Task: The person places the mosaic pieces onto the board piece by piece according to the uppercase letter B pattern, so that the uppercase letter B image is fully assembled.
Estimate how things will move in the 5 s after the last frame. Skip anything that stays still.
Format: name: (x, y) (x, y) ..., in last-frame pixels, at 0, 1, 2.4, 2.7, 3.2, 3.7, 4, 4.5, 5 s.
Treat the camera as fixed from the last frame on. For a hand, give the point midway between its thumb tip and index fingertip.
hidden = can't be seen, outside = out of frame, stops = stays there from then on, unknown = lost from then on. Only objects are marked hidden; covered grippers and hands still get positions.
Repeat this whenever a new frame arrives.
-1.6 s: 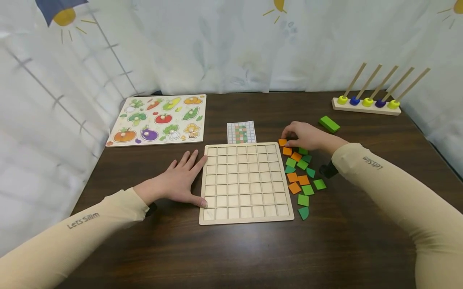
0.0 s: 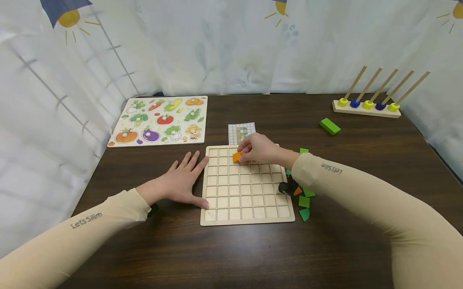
light green square tile: (304, 151) (304, 151) (304, 151) (304, 151) (304, 152) (303, 149) (304, 146) (279, 146) (256, 150)
right hand: (232, 158) (228, 163) (267, 145) (287, 143) (298, 150) (299, 151) (300, 147) (275, 147) (251, 152)

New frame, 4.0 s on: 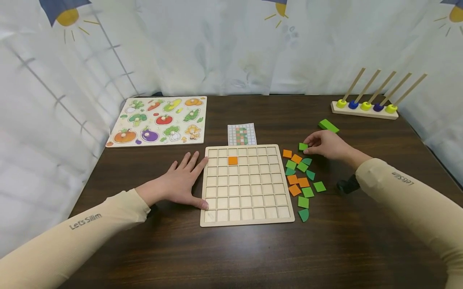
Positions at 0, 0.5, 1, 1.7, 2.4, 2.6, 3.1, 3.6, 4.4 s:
light green square tile: (303, 147) (278, 147) (256, 151) (244, 160) stops
right hand: (299, 148) (274, 148) (250, 153) (238, 162) (238, 162) (238, 162) (237, 160) (272, 142) (301, 159)

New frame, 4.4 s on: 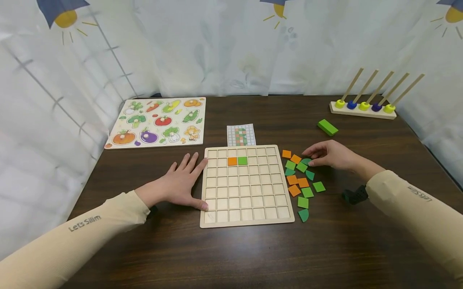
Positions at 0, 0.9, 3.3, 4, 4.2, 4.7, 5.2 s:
dark green quarter-circle tile: (306, 161) (310, 156) (252, 160) stops
right hand: (301, 159) (304, 158) (246, 159) (246, 160) (246, 160) (248, 160) (258, 152)

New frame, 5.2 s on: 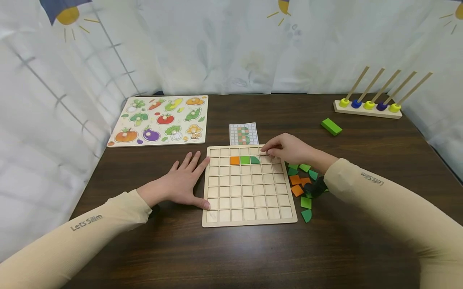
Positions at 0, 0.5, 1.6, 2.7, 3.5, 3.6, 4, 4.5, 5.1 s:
orange square tile: hidden (299, 158) (301, 154) (259, 167) stops
right hand: (260, 152) (291, 149) (295, 155) (254, 169) (250, 170) (252, 169) (285, 151) (289, 170) (289, 172)

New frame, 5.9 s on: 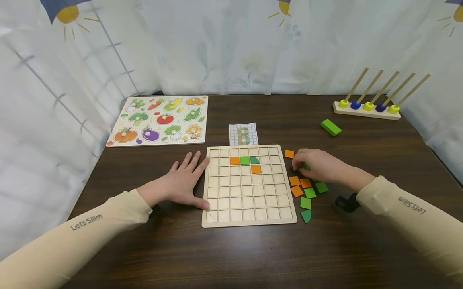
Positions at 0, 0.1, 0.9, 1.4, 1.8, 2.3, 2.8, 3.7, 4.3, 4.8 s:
dark green quarter-circle tile: (296, 168) (294, 164) (262, 169) (261, 171) (260, 173) (257, 178) stops
right hand: (292, 171) (288, 168) (257, 173) (254, 170) (255, 170) (254, 176) (255, 180) (276, 165) (301, 162) (300, 166)

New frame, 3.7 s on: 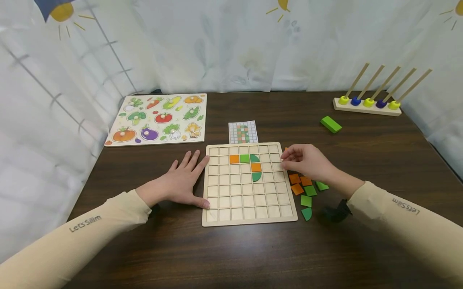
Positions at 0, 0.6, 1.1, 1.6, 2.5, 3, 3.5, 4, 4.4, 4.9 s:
light green square tile: (307, 163) (306, 163) (307, 161) (308, 158) (257, 170) (251, 173) (247, 177) stops
right hand: (276, 163) (301, 160) (300, 164) (305, 160) (253, 170) (246, 176) (242, 181) (242, 181) (242, 180) (279, 151)

